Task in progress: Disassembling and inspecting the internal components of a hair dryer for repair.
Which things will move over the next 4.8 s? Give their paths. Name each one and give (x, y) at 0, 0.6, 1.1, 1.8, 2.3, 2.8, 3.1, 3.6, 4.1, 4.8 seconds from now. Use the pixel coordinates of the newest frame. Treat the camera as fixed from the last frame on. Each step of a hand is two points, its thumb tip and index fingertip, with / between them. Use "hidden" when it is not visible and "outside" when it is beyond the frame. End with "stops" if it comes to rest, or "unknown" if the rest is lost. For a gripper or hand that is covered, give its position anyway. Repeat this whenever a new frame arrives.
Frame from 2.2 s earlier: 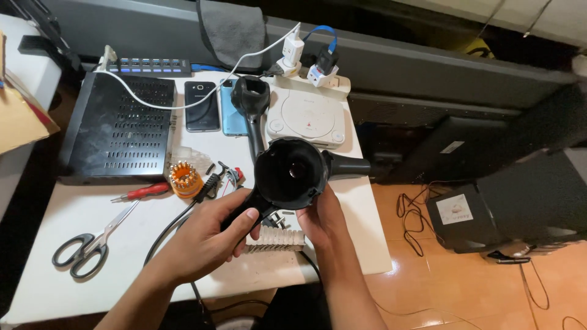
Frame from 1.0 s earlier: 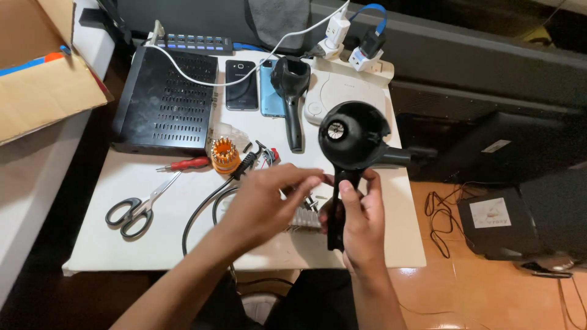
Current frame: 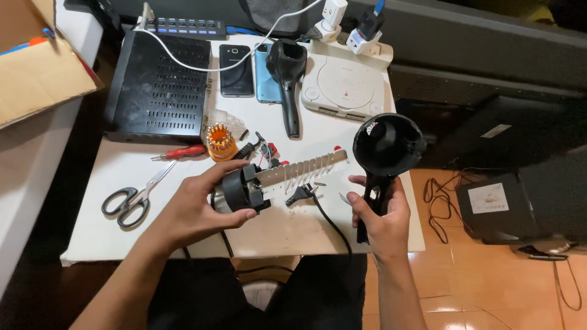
black hair dryer housing: (386, 153) (354, 145) (355, 117) (348, 118) (329, 123) (326, 126) (325, 126) (328, 129) (335, 124) (338, 122)
heating element and fan assembly: (271, 179) (257, 169) (271, 155) (279, 151) (273, 144) (276, 141) (288, 144) (298, 138) (308, 129) (313, 122)
left hand: (252, 220)/(248, 164) (228, 206)/(229, 164) (246, 178)/(236, 147) (274, 169)/(260, 137) (285, 156)/(269, 125) (293, 154)/(271, 122) (306, 167)/(275, 114) (314, 161)/(285, 110) (325, 155)/(299, 101) (330, 146)/(302, 93)
right hand: (352, 193)/(371, 174) (351, 176)/(344, 167) (334, 167)/(338, 151) (322, 171)/(335, 153) (308, 179)/(320, 156) (306, 181)/(316, 158) (313, 178)/(315, 160) (318, 179)/(317, 161) (324, 174)/(332, 151) (329, 167)/(328, 151)

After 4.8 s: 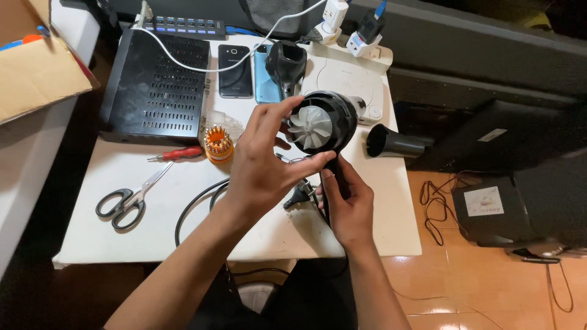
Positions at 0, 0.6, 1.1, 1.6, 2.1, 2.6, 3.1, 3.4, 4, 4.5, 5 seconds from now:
black hair dryer housing: (337, 126) (335, 124) (336, 126) (352, 134) (352, 130) (341, 128) (336, 130) (335, 132) (343, 132) stops
heating element and fan assembly: (312, 126) (306, 126) (313, 128) (357, 114) (362, 107) (341, 105) (339, 105) (337, 107) (347, 107) (341, 109) (337, 110)
left hand: (328, 152)/(301, 98) (323, 150)/(293, 98) (328, 154)/(304, 96) (323, 162)/(303, 127) (306, 189)/(317, 164) (321, 210)/(326, 197) (327, 209)/(318, 189) (330, 207)/(317, 188) (327, 209)/(331, 186) (334, 208)/(321, 171) (336, 170)/(325, 162)
right hand: (327, 171)/(326, 155) (326, 173)/(332, 151) (325, 172)/(330, 153) (352, 165)/(337, 159) (362, 159)/(340, 152) (351, 164)/(335, 148) (330, 168)/(324, 150) (339, 165)/(328, 148) (333, 171)/(329, 152) (338, 173)/(330, 151) (348, 174)/(334, 145)

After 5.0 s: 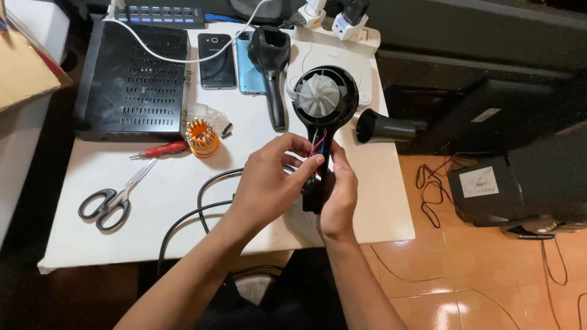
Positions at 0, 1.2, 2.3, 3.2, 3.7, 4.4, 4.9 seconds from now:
left hand: (321, 159)/(310, 151) (316, 163)/(310, 163) (319, 190)/(311, 171) (325, 194)/(308, 175) (323, 186)/(309, 172) (315, 165)/(319, 152) (312, 168)/(316, 161)
right hand: (334, 161)/(318, 132) (323, 169)/(320, 134) (324, 159)/(322, 137) (333, 167)/(322, 135) (318, 165)/(321, 140) (320, 164)/(315, 149) (319, 169)/(316, 153)

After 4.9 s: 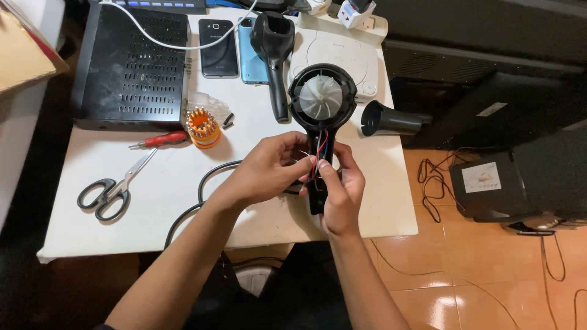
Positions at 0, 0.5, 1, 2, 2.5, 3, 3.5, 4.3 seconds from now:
black hair dryer housing: (322, 121) (315, 119) (315, 119) (300, 114) (303, 117) (303, 118) (303, 119) (299, 121)
heating element and fan assembly: (321, 97) (301, 97) (290, 104) (284, 85) (292, 90) (292, 93) (293, 95) (286, 96)
left hand: (315, 161)/(319, 154) (317, 167)/(318, 156) (313, 166)/(314, 158) (308, 151)/(307, 143) (309, 154)/(311, 144) (307, 154)/(309, 144) (310, 158)/(311, 145) (309, 162)/(311, 145)
right hand: (322, 162)/(319, 146) (334, 169)/(321, 138) (329, 172)/(320, 140) (309, 181)/(317, 158) (305, 182)/(315, 157) (308, 185)/(328, 168) (313, 184)/(317, 183) (313, 185)/(320, 179)

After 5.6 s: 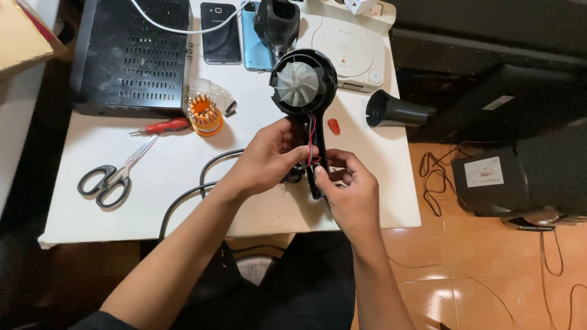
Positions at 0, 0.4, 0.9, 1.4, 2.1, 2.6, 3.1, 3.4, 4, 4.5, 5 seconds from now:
heating element and fan assembly: (297, 83) (298, 89) (293, 91) (302, 86) (297, 91) (313, 85) (296, 84) (294, 89) (299, 92) (291, 96) (296, 99)
right hand: (317, 168)/(325, 151) (318, 169)/(323, 154) (315, 170)/(320, 155) (318, 169)/(323, 153) (319, 169)/(324, 149) (319, 168)/(324, 147) (314, 167)/(320, 151) (312, 169)/(319, 144) (316, 162)/(318, 140) (317, 155)/(309, 142) (315, 155)/(310, 143)

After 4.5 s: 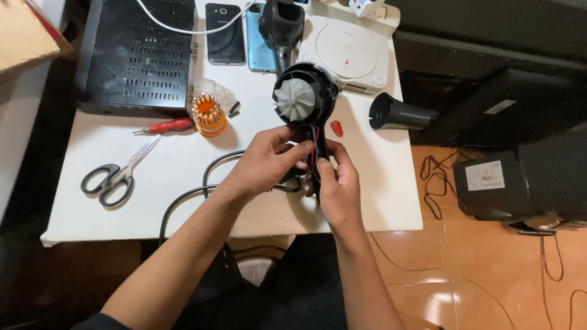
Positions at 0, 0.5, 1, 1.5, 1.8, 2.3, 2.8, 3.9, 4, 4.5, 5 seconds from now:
black hair dryer housing: (313, 118) (316, 120) (320, 120) (325, 121) (319, 107) (316, 115) stops
heating element and fan assembly: (295, 99) (300, 102) (310, 100) (311, 107) (285, 107) (274, 115) stops
open cardboard box: (25, 32) (25, 32) (25, 32) (25, 32) (25, 32) (25, 32) (25, 32) outside outside outside outside
left hand: (315, 147)/(318, 140) (318, 152)/(320, 145) (315, 150)/(317, 146) (315, 154)/(310, 145) (285, 147)/(287, 134) (239, 158)/(249, 149) (190, 155)/(201, 141) outside outside outside outside
right hand: (321, 158)/(313, 145) (319, 158)/(314, 146) (320, 153)/(316, 142) (319, 160)/(319, 150) (310, 159)/(317, 144) (295, 161)/(313, 139) (256, 172)/(263, 141) outside outside outside outside

